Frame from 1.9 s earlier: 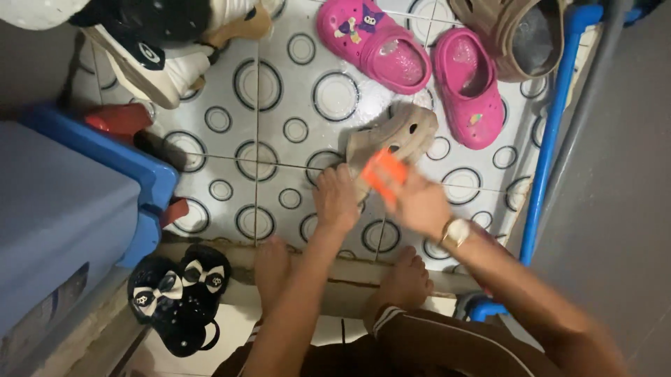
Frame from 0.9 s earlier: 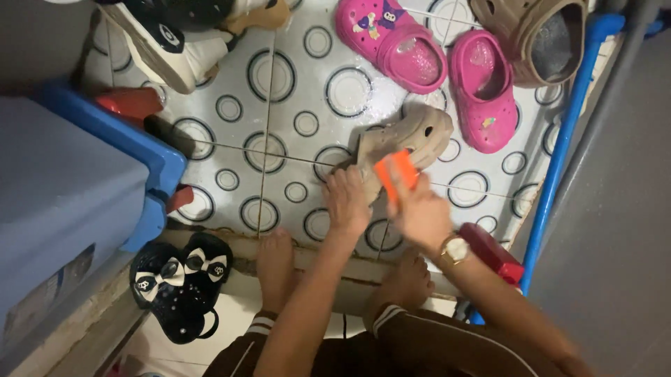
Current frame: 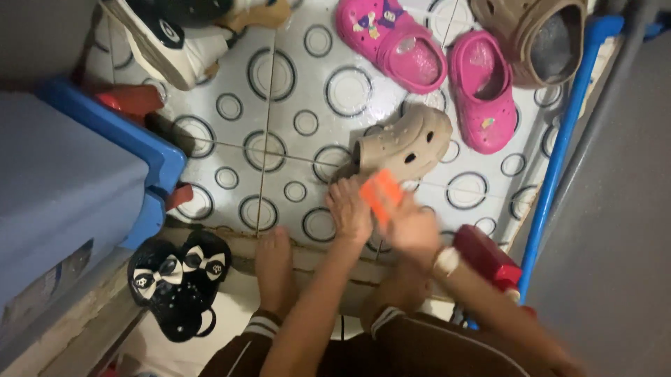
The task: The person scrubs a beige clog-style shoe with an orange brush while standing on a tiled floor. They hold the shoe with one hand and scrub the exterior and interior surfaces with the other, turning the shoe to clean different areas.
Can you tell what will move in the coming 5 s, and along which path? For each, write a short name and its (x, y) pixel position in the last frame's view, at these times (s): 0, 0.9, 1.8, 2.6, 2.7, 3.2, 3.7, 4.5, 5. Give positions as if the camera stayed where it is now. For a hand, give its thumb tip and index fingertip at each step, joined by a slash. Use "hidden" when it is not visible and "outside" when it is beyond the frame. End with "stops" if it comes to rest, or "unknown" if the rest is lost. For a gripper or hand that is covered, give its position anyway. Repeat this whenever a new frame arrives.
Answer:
beige clog shoe: (402, 148) (339, 171) (355, 171) (341, 175) (338, 171) (339, 163) (353, 166) (345, 167) (339, 160)
orange scrub brush: (382, 195) (417, 181) (421, 189) (413, 189) (424, 172) (371, 211) (370, 196) (366, 126) (358, 159)
left hand: (363, 207)/(353, 185) (390, 199)/(403, 150) (398, 181)/(397, 173) (387, 182)/(389, 164) (386, 183)/(391, 162) (330, 216)/(285, 166) (352, 179)/(327, 156) (349, 198)/(327, 162) (347, 194)/(323, 163)
right hand: (384, 219)/(383, 185) (407, 204)/(422, 163) (410, 200)/(425, 174) (402, 204)/(417, 170) (416, 186)/(432, 154) (366, 225)/(376, 192) (363, 212)/(369, 184) (354, 141)/(364, 108) (350, 177)/(353, 141)

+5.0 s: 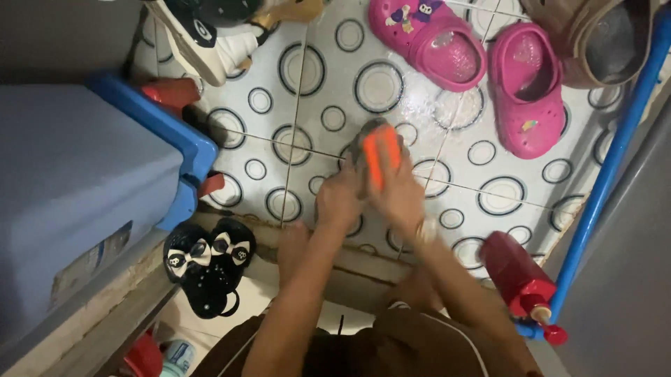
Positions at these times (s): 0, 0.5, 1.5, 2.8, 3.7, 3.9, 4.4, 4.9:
beige clog shoe: (362, 155) (373, 149) (372, 159) (371, 152) (379, 165) (343, 192) (473, 159) (516, 163)
orange scrub brush: (381, 155) (365, 176) (407, 148) (377, 176) (420, 139) (415, 147) (531, 160) (614, 169)
left hand: (368, 190)/(345, 157) (358, 193)/(349, 174) (364, 194)/(345, 159) (357, 188)/(345, 157) (385, 195)/(343, 144) (391, 149)/(384, 128) (476, 168)/(496, 115) (515, 174)/(567, 124)
right hand: (372, 173)/(377, 136) (367, 200)/(361, 171) (395, 162)/(414, 128) (373, 190)/(381, 161) (406, 151)/(426, 120) (400, 159)/(421, 123) (492, 181)/(557, 135) (567, 182)/outside

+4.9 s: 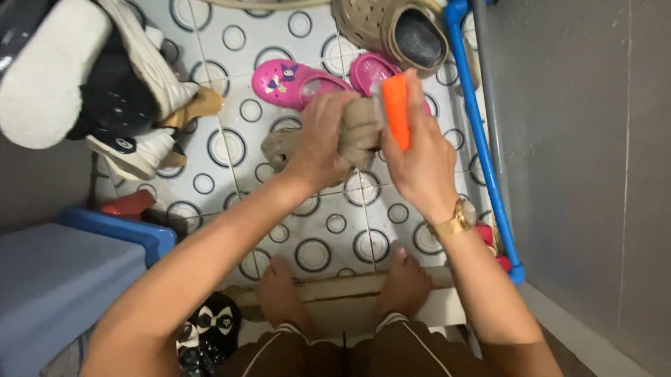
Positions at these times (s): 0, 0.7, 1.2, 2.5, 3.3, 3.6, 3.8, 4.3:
beige clog shoe: (346, 134) (294, 132) (295, 145) (273, 141) (273, 158) (273, 167) (285, 179) (255, 129)
orange scrub brush: (395, 110) (282, 82) (284, 119) (287, 108) (279, 139) (260, 136) (279, 142) (285, 152)
left hand: (360, 143)/(355, 97) (303, 127)/(274, 107) (308, 138)/(289, 108) (273, 140)/(239, 120) (250, 112)/(256, 121) (286, 137)/(274, 114) (303, 143)/(298, 123) (224, 96)/(230, 76)
right hand: (379, 131)/(408, 71) (285, 93)/(310, 48) (292, 145)/(296, 95) (288, 129)/(303, 85) (287, 168)/(278, 120) (264, 157)/(256, 122) (282, 165)/(277, 128) (287, 172)/(285, 131)

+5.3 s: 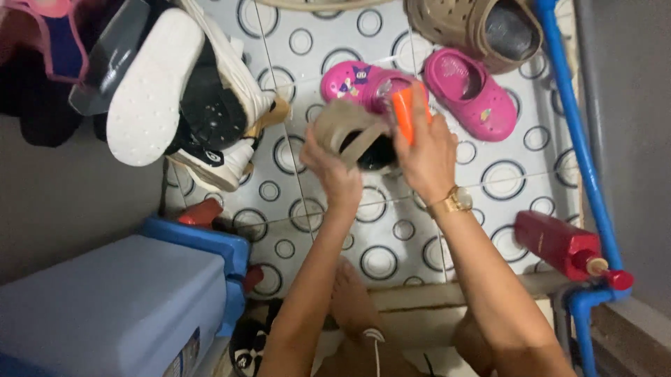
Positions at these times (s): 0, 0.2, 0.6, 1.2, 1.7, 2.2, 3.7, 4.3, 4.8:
beige clog shoe: (356, 138) (367, 129) (363, 171) (377, 182) (395, 190) (406, 172) (418, 170) (412, 161) (415, 165)
orange scrub brush: (409, 112) (350, 160) (436, 133) (418, 173) (441, 171) (464, 235) stops
left hand: (362, 142)/(309, 123) (350, 144)/(311, 128) (331, 182)/(298, 162) (352, 183)/(341, 192) (363, 205)/(381, 204) (371, 187)/(390, 185) (399, 185)/(403, 192) (391, 178)/(398, 191) (378, 191)/(388, 193)
right hand: (399, 129)/(415, 86) (342, 174)/(342, 139) (423, 146)/(452, 108) (400, 188)/(414, 159) (428, 186)/(444, 156) (400, 211)/(416, 185) (406, 181)/(397, 167) (399, 172)/(395, 169) (372, 185)/(385, 193)

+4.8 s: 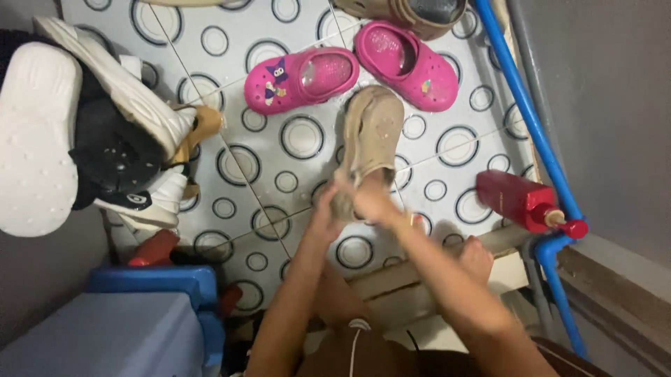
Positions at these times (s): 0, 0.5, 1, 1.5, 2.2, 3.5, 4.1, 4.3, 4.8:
beige clog shoe: (369, 147) (362, 136) (356, 141) (355, 147) (354, 143) (357, 157) (360, 157) (368, 138) (349, 137)
orange scrub brush: (418, 224) (418, 224) (418, 224) (406, 216) (354, 164) (377, 163) (366, 174) (348, 198) (369, 179)
left hand: (337, 182)/(349, 181) (332, 178)/(351, 173) (325, 169)/(342, 167) (354, 202)/(316, 178) (376, 190)/(356, 182) (339, 187)/(330, 174) (330, 187)/(324, 178) (332, 177)/(324, 171) (330, 171)/(322, 177)
right hand: (326, 181)/(344, 184) (325, 195)/(342, 178) (409, 199)/(415, 193) (399, 213)/(437, 186) (371, 157)/(388, 124) (378, 161)/(383, 122) (359, 176)/(361, 136) (351, 192)/(347, 159) (372, 179)/(367, 142)

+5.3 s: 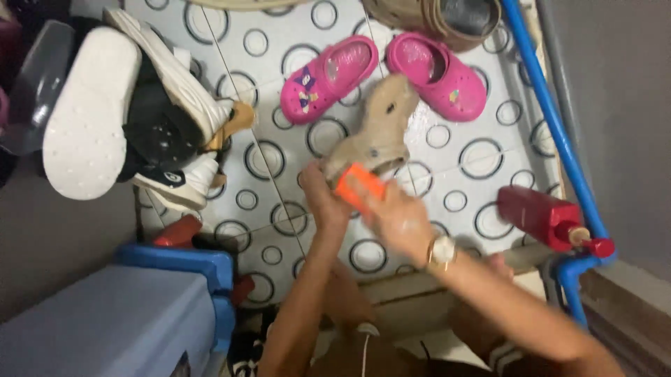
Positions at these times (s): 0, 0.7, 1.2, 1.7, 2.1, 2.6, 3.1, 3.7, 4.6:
beige clog shoe: (375, 134) (383, 139) (368, 165) (377, 184) (372, 189) (374, 186) (361, 177) (352, 182) (346, 182)
orange scrub brush: (359, 188) (362, 184) (385, 155) (413, 133) (400, 148) (421, 125) (405, 123) (378, 149) (393, 129)
left hand: (328, 158)/(333, 157) (348, 181)/(335, 173) (351, 201)/(331, 189) (343, 214)/(335, 198) (339, 220)/(334, 199) (332, 219)/(332, 205) (346, 207)/(325, 194) (340, 198)/(328, 192) (333, 218)/(318, 203)
right hand: (362, 212)/(356, 180) (364, 203)/(355, 169) (379, 180)/(384, 143) (405, 149)/(417, 119) (391, 172)/(402, 142) (414, 143)/(422, 106) (398, 141)/(413, 106) (368, 168)/(370, 134) (385, 148)/(393, 112)

